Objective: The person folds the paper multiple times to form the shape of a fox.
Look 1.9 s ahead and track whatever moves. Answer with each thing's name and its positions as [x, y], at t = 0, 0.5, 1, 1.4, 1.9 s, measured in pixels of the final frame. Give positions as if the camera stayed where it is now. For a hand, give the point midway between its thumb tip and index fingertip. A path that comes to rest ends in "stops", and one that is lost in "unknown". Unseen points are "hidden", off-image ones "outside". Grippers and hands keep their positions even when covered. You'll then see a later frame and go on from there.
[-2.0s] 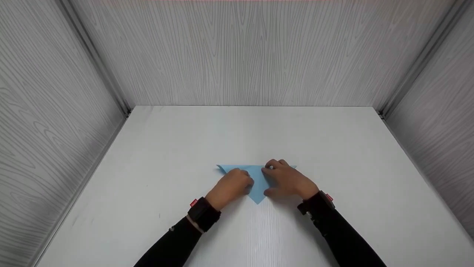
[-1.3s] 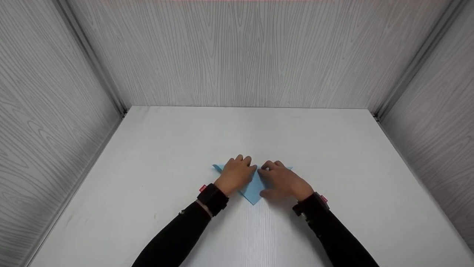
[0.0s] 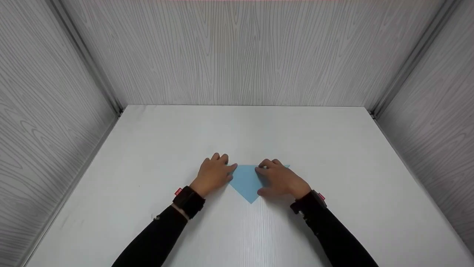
left hand: [231, 166] [216, 166] [204, 165] [203, 163] [230, 162]

